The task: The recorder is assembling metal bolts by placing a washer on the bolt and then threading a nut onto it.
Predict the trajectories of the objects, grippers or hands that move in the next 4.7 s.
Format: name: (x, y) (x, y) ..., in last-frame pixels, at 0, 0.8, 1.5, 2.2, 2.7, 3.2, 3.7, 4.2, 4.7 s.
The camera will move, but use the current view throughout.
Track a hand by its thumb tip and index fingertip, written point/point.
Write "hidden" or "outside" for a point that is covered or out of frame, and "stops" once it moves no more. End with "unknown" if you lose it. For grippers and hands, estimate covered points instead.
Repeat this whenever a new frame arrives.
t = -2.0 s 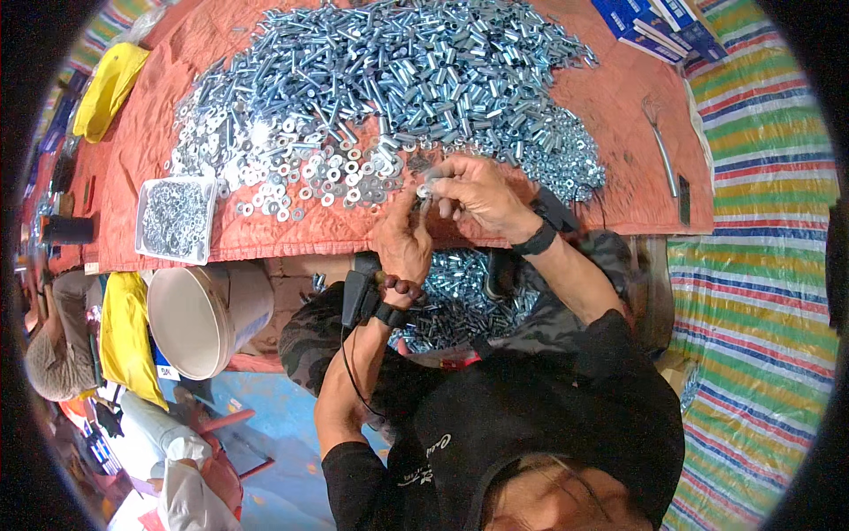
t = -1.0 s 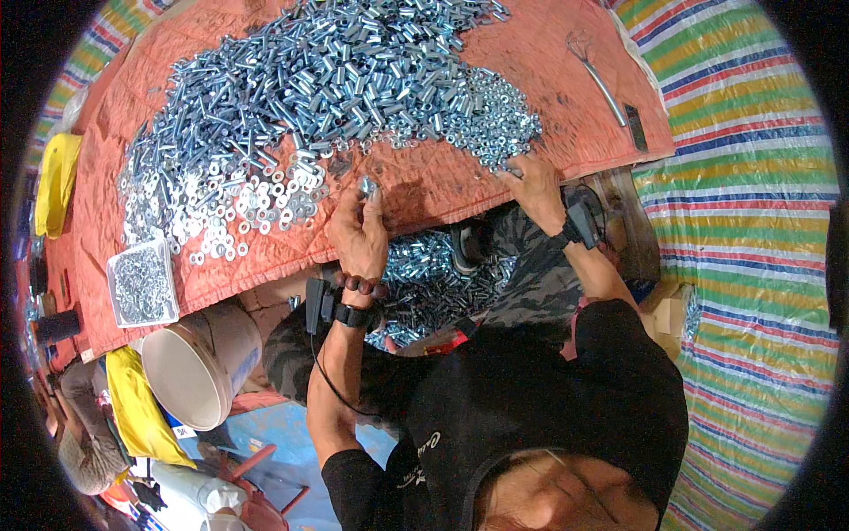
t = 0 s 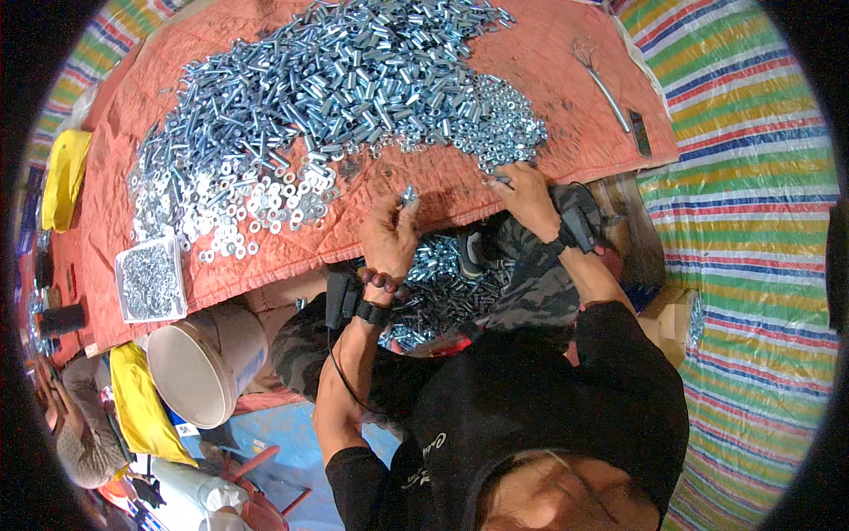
silver bolt with sleeve: (409, 196) (412, 201) (399, 199) (357, 199) (359, 204) hidden hidden hidden hidden
silver hex nut: (495, 178) (416, 194) (402, 194) (360, 195) (361, 198) hidden hidden hidden hidden
silver bolt: hidden hidden hidden hidden hidden hidden (296, 164) (367, 216) (378, 213)
left hand: (412, 203)/(407, 202) (401, 233)/(404, 197) (395, 216)/(385, 200) (360, 213)/(352, 196) (364, 211)/(356, 201) (410, 269)/(408, 255) (360, 228)/(344, 207) (360, 236)/(351, 219) (365, 235)/(355, 222)
right hand: (493, 183)/(494, 173) (427, 211)/(415, 197) (407, 189)/(409, 185) (391, 233)/(382, 210) (382, 239)/(382, 237) (311, 161)/(317, 156) (304, 171)/(328, 163) (337, 192)/(338, 187) (335, 116)/(339, 106)

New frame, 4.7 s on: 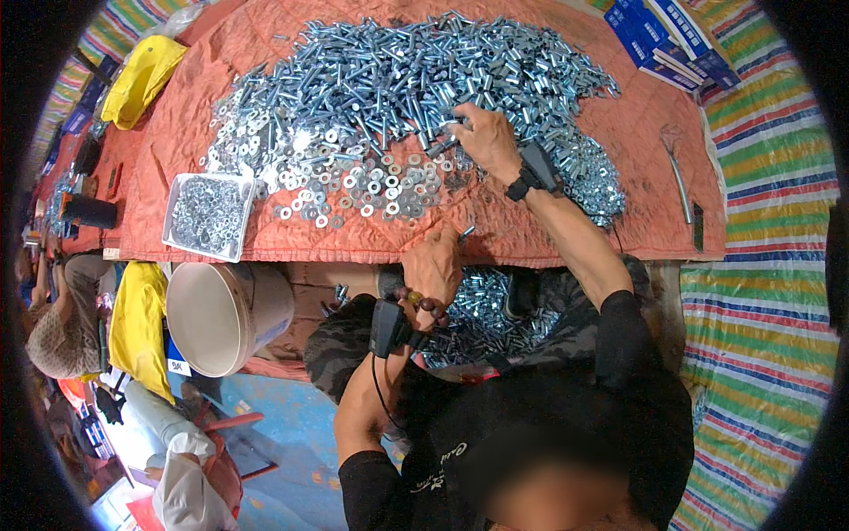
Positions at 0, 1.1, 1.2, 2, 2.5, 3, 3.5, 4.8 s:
metal sleeve: hidden hidden hidden (485, 171) (485, 201) (484, 212) (485, 225) hidden
left hand: (449, 247)/(443, 232) (456, 243)/(449, 231) (455, 243)/(449, 231) (463, 243)/(457, 234) (463, 234)/(458, 229) (460, 233)/(457, 228) (453, 245)/(461, 230) (468, 232)/(462, 231)
right hand: (453, 128)/(458, 119) (490, 202)/(492, 203) (492, 203)/(494, 204) (488, 174)/(493, 184) (497, 200)/(484, 198) (493, 219)/(479, 207) (491, 228)/(486, 216) (489, 211)/(486, 211)

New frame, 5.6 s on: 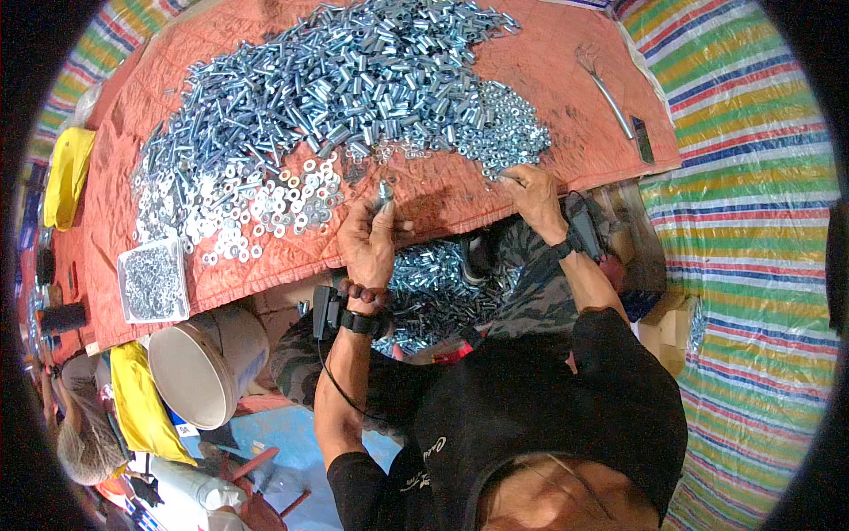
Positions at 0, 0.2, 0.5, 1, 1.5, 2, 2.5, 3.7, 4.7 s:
silver bolt: (385, 194) (395, 192) (407, 197) (417, 199) (402, 204) (410, 209) (408, 207) (406, 209) (391, 197)
silver hex nut: hidden hidden (493, 176) (431, 177) (412, 191) (417, 204) (418, 200) (413, 202) (397, 188)
left hand: (390, 204)/(393, 204) (400, 203)/(401, 202) (414, 206)/(412, 205) (419, 212)/(414, 211) (396, 217)/(397, 207) (409, 219)/(413, 220) (388, 226)/(394, 210) (410, 219)/(410, 220) (383, 212)/(382, 204)
right hand: (502, 180)/(503, 176) (501, 184)/(504, 178) (493, 183)/(498, 180) (442, 180)/(441, 175) (419, 199)/(414, 184) (427, 204)/(411, 191) (420, 211)/(419, 197) (416, 203)/(416, 191) (430, 196)/(402, 191)

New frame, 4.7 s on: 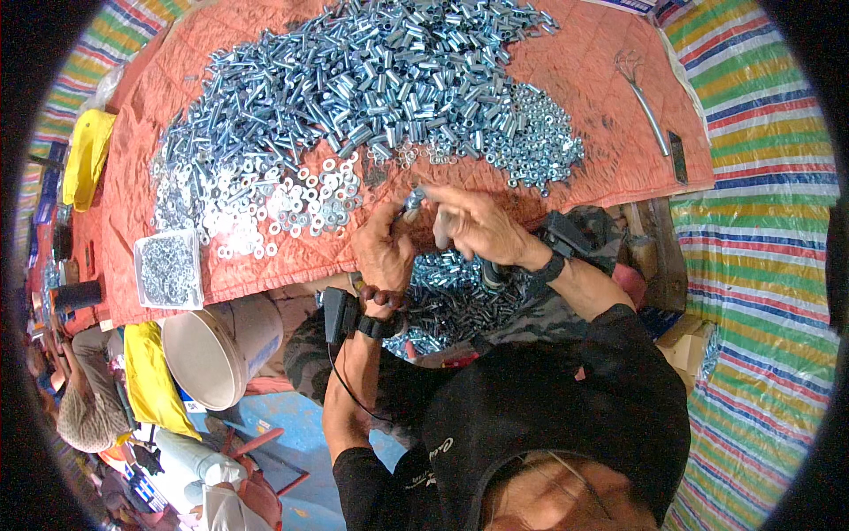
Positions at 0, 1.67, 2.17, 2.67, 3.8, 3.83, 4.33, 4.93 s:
silver bolt: hidden hidden hidden hidden (327, 192) (330, 198) (377, 196) (404, 204)
left hand: (403, 217)/(402, 209) (371, 285)/(375, 289) (358, 309)/(362, 300) (420, 254)/(412, 255) (335, 215)/(343, 198) (338, 215)/(346, 199) (380, 212)/(376, 205) (394, 226)/(393, 207)
right hand: (450, 212)/(423, 198) (423, 251)/(446, 242) (350, 355)/(335, 336) (337, 145)/(361, 136) (332, 187)/(333, 181) (338, 195)/(339, 191) (413, 193)/(398, 168) (426, 195)/(416, 180)

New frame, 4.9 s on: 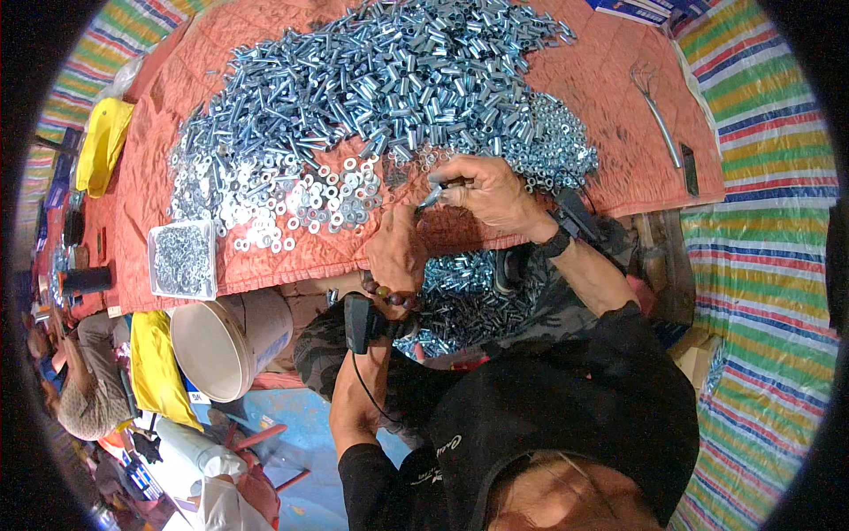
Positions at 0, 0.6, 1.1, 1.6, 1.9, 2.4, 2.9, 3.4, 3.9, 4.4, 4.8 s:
silver bolt: (424, 204) (419, 210) (388, 198) (459, 228) (462, 228) (453, 226) (394, 202) (441, 195) (469, 190) (490, 198) (483, 196)
flat metal washer: hidden hidden hidden hidden hidden (376, 198) (408, 173) (445, 190) hidden hidden hidden
silver hex nut: hidden hidden hidden hidden hidden hidden hidden hidden (556, 198) (527, 183) (495, 184)
left hand: (414, 226)/(414, 206) (417, 224)/(415, 210) (396, 210)/(395, 200) (454, 237)/(454, 230) (454, 240)/(454, 229) (446, 240)/(445, 227) (400, 215)/(395, 205) (438, 207)/(439, 191) (470, 198)/(465, 198) (486, 209)/(481, 205) (482, 208)/(472, 208)
right hand: (448, 196)/(438, 181) (453, 182)/(450, 178) (473, 168)/(472, 161) (464, 172)/(462, 164) (454, 172)/(447, 166) (382, 201)/(375, 190) (413, 176)/(413, 176) (459, 178)/(455, 179) (561, 202)/(562, 198) (530, 189)/(527, 189) (502, 194)/(504, 183)

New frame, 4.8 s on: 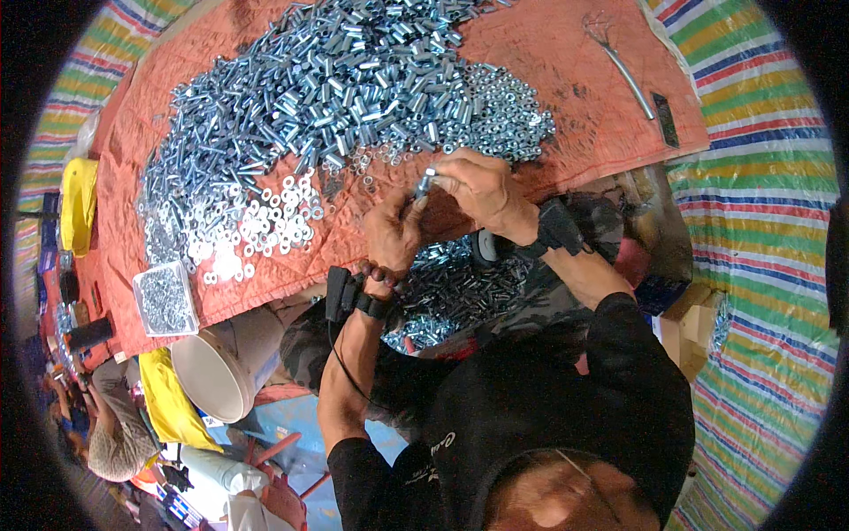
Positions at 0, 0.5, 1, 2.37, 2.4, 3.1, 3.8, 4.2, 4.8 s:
silver bolt: (423, 186) (418, 194) (418, 198) (433, 229) (439, 234) hidden hidden hidden hidden
silver hex nut: (430, 173) (421, 188) (423, 194) (439, 222) (446, 229) hidden hidden hidden hidden
silver bolt: hidden hidden hidden hidden hidden hidden (347, 189) (391, 194) (396, 194)
metal sleeve: hidden hidden hidden hidden hidden (424, 172) (411, 180) stops
left hand: (423, 200)/(415, 201) (422, 202)/(412, 205) (406, 216)/(411, 201) (425, 237)/(422, 222) (435, 244)/(433, 227) (265, 182)/(250, 203) (341, 199)/(335, 200) (377, 179)/(387, 184) (393, 205)/(395, 196)
right hand: (440, 181)/(439, 170) (432, 187)/(427, 175) (436, 197)/(452, 196) (427, 156)/(431, 145) (427, 156)/(432, 145) (424, 180)/(426, 168) (431, 162)/(426, 156) (410, 192)/(399, 185) (418, 182)/(400, 166)

